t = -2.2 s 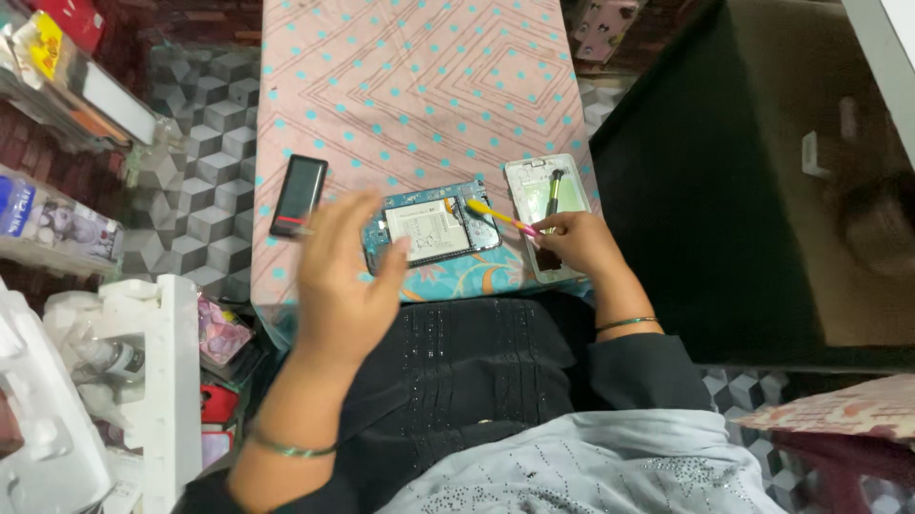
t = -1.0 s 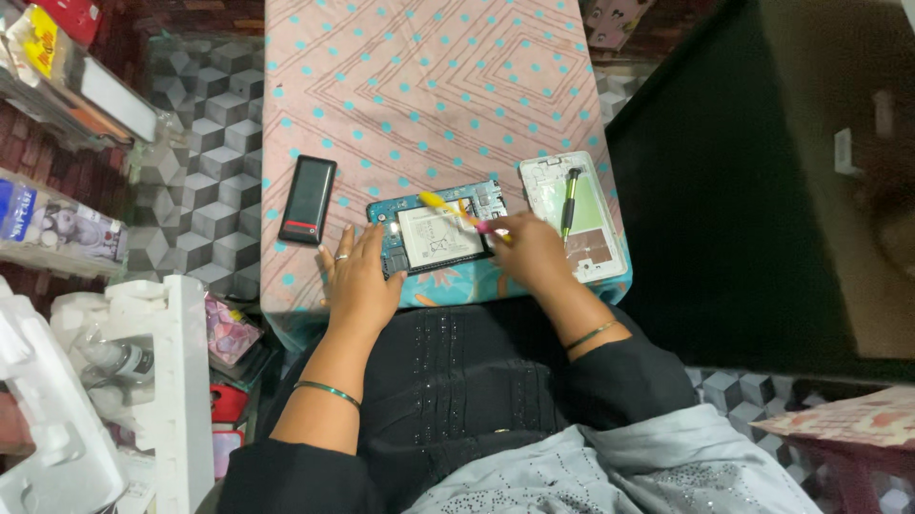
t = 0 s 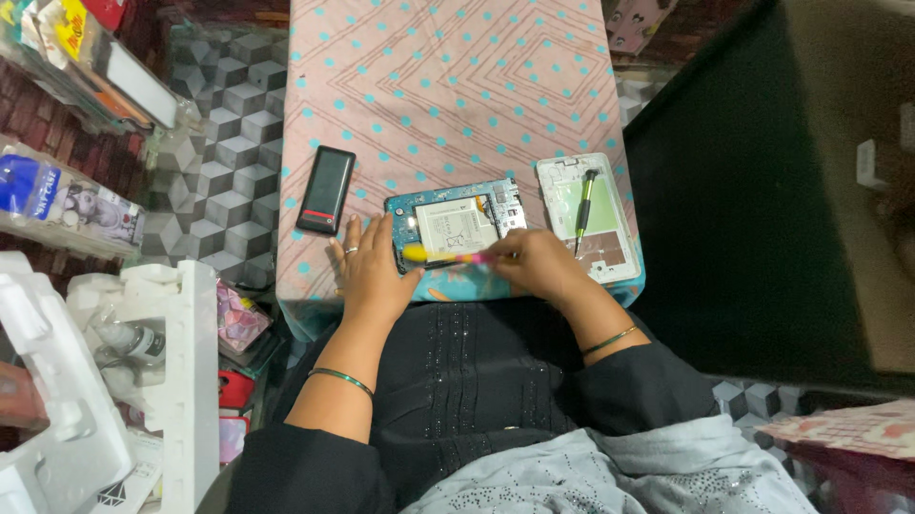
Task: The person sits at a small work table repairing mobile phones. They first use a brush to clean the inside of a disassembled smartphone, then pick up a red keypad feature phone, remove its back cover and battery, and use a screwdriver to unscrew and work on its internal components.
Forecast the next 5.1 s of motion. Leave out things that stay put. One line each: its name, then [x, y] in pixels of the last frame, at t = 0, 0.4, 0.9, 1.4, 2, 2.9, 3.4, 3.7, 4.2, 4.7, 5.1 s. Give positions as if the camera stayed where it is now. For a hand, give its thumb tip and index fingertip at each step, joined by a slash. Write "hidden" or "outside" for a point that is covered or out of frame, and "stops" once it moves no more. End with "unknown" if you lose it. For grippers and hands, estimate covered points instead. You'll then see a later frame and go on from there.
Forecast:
yellow and pink toothbrush: [460, 257] [487, 210] [498, 215] [537, 224] [549, 218] [524, 214] [457, 224] [449, 220] [447, 230] [462, 262] [445, 224]
left hand: [419, 273]/[385, 216] [422, 271]/[405, 238] [420, 271]/[404, 237] [420, 270]/[405, 237] [419, 270]/[403, 236] [418, 270]/[403, 236] [416, 267]/[395, 220] [416, 267]/[376, 218] [417, 269]/[378, 221] [416, 276]/[389, 229] [418, 274]/[402, 236]
right hand: [494, 267]/[488, 252] [515, 229]/[512, 217] [523, 233]/[522, 223] [564, 245]/[564, 234] [577, 240]/[576, 226] [544, 238]/[545, 224] [482, 245]/[478, 235] [472, 238]/[469, 228] [479, 250]/[475, 237] [498, 275]/[491, 262] [477, 245]/[468, 231]

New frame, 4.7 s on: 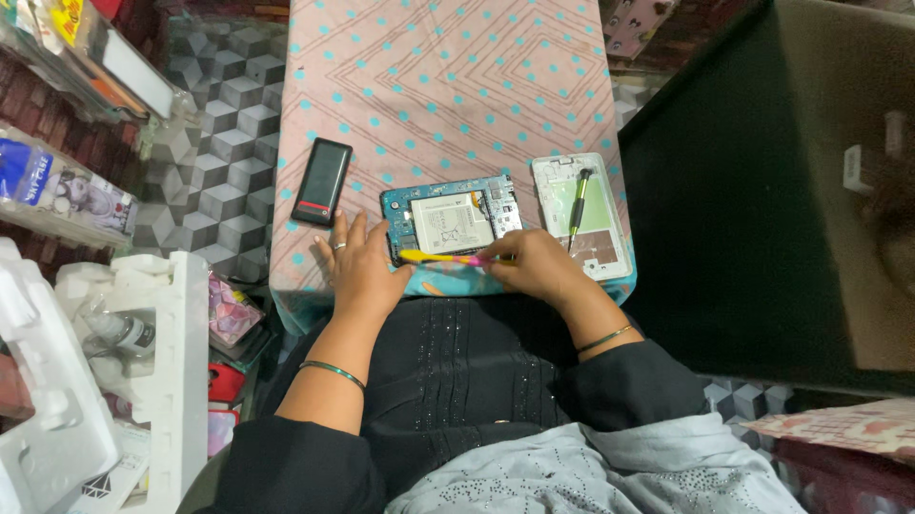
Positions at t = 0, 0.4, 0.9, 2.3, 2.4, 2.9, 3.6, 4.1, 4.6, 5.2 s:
yellow and pink toothbrush: [456, 258] [441, 220] [453, 215] [459, 263] [474, 229] [504, 207] [525, 209] [541, 212] [561, 219] [556, 254]
left hand: [410, 272]/[385, 224] [412, 269]/[397, 231] [410, 268]/[398, 229] [418, 273]/[391, 224] [418, 273]/[395, 226] [415, 266]/[409, 234] stops
right hand: [491, 272]/[485, 258] [472, 241]/[463, 227] [481, 238]/[475, 224] [495, 273]/[487, 263] [502, 243]/[502, 228] [531, 226]/[525, 217] [552, 232]/[549, 216] [570, 235]/[570, 221] [586, 240]/[584, 227] [588, 267]/[581, 260]

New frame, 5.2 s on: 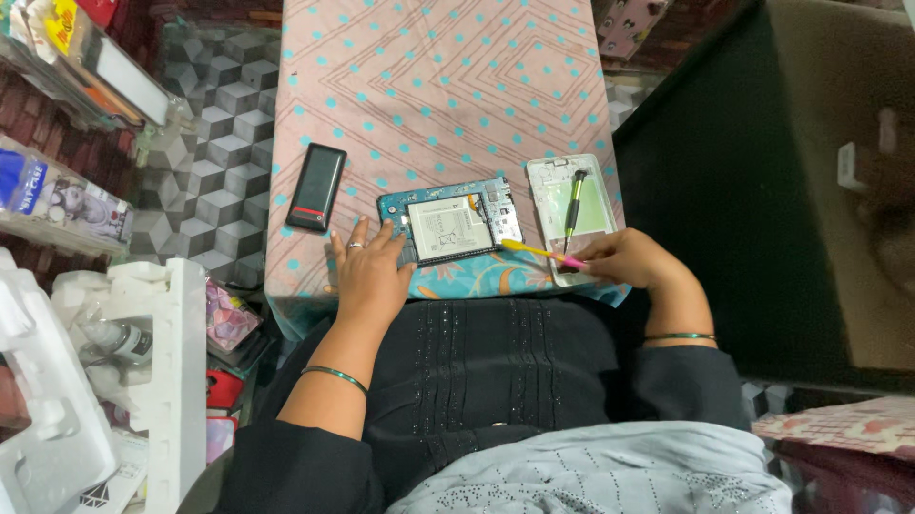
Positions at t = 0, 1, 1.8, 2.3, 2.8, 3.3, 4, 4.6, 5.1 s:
yellow and pink toothbrush: [553, 256] [492, 200] [515, 182] stops
black and green screwdriver: [572, 210] [572, 210] [572, 203] [580, 179] [522, 201] [531, 191] [547, 176] [540, 206] [546, 208]
left hand: [413, 268]/[404, 238] [412, 267]/[393, 233] [410, 274]/[388, 240] stops
right hand: [586, 268]/[578, 261] [513, 228]/[516, 206] [573, 192]/[582, 169] [566, 194]/[607, 144] [514, 218]/[532, 172] [526, 205]/[549, 162] [532, 188]/[577, 146] [536, 219]/[561, 173] [542, 213]/[569, 169]

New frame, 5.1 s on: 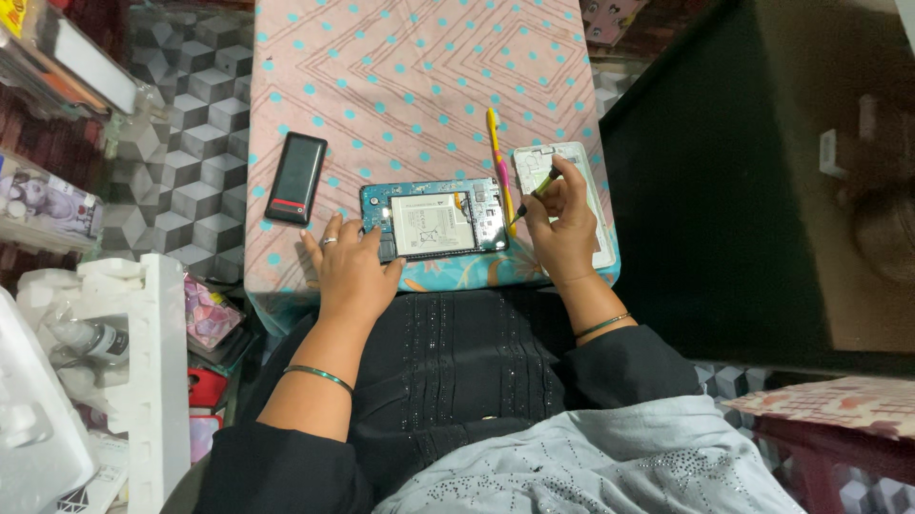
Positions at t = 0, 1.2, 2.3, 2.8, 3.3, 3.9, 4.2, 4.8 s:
black and green screwdriver: [533, 197] [524, 198] [518, 195] [514, 193] [517, 192] stops
right hand: [529, 202]/[556, 158] [518, 204]/[546, 171] [507, 205]/[530, 170] [503, 202]/[521, 167] [505, 205]/[526, 168] [508, 209]/[529, 169] [505, 208]/[526, 168] [519, 203]/[539, 164]

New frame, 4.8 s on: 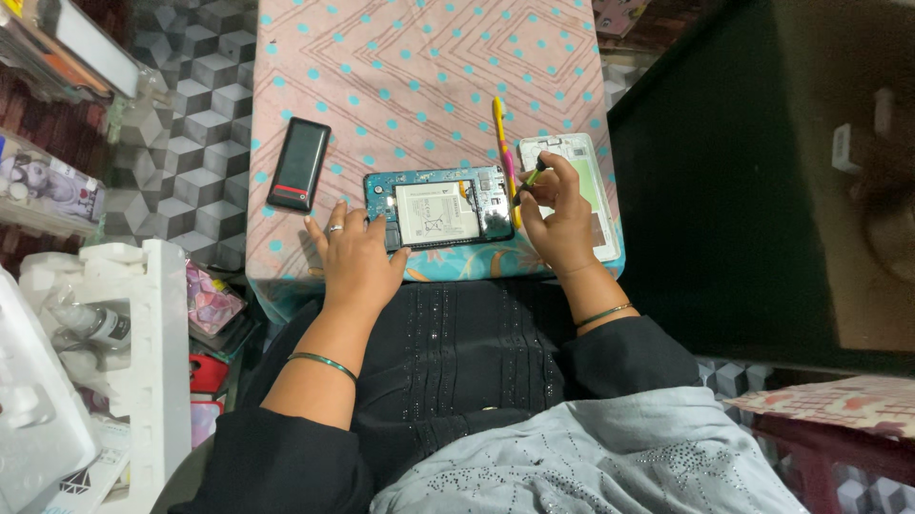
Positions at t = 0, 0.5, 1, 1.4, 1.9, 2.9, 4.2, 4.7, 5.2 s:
black and green screwdriver: [528, 184] [529, 186] [530, 181] [530, 182] [531, 183] [531, 182] [527, 180] [535, 185] [521, 151]
right hand: [524, 194]/[545, 155] [517, 194]/[545, 160] [521, 188]/[550, 152] [525, 194]/[550, 157] [529, 193]/[555, 155] [531, 193]/[552, 154] [521, 191]/[540, 153] [530, 193]/[557, 160] [513, 168]/[536, 130]

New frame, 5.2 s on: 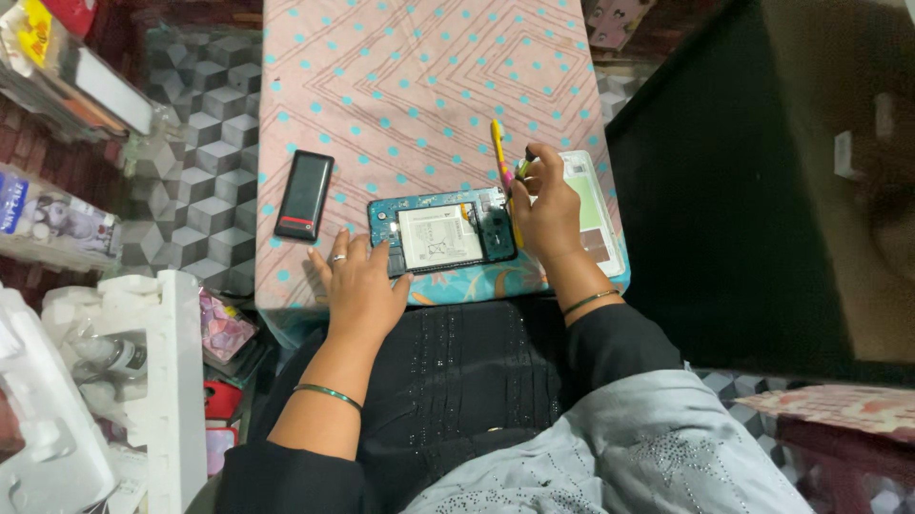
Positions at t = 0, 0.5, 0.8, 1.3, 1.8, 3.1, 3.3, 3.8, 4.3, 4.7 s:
black and green screwdriver: [522, 170] [537, 182] [532, 185] [527, 187] [523, 185] [533, 177] stops
right hand: [515, 187]/[535, 149] [531, 188]/[563, 158] [525, 192]/[554, 160] [523, 195]/[545, 161] [517, 190]/[535, 160] [524, 184]/[546, 149] stops

